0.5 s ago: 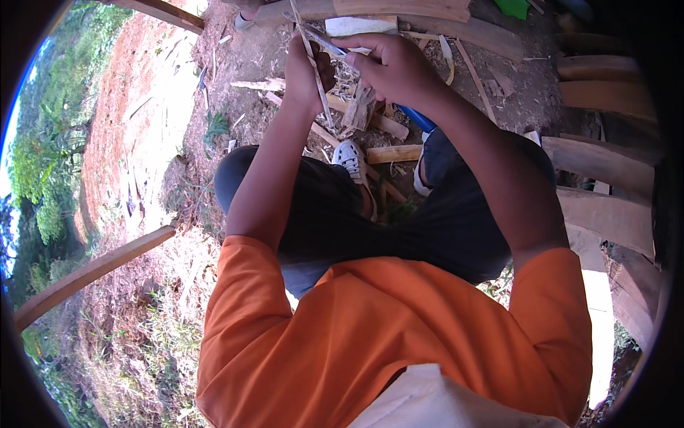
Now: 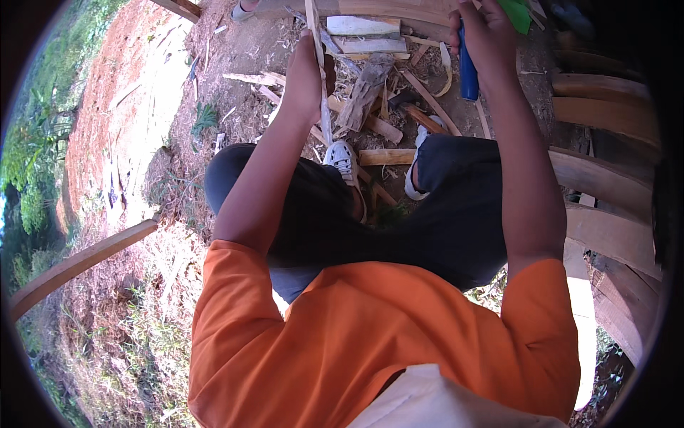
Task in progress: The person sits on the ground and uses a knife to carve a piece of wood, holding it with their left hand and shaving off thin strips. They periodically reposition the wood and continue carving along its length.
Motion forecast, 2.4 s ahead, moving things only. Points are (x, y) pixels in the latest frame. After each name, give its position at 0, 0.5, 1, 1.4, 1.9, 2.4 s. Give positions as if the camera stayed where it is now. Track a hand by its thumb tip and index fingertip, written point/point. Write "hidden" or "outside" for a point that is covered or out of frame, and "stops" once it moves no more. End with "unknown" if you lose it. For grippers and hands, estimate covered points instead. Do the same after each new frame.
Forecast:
thin pale wooden stick: (320, 62) (302, 55) (316, 55) stops
blue-handled knife: (466, 30) (373, 76) (378, 79) (377, 73) (395, 62) (382, 76)
left hand: (315, 34)/(328, 56) (286, 26)/(304, 40) (306, 26)/(320, 44) (305, 22)/(318, 44) (295, 20)/(313, 41) (297, 23)/(315, 39)
right hand: outside (353, 62)/(336, 45) (353, 57)/(338, 40) (363, 40)/(354, 25) (381, 38)/(368, 25) (360, 61)/(342, 43)

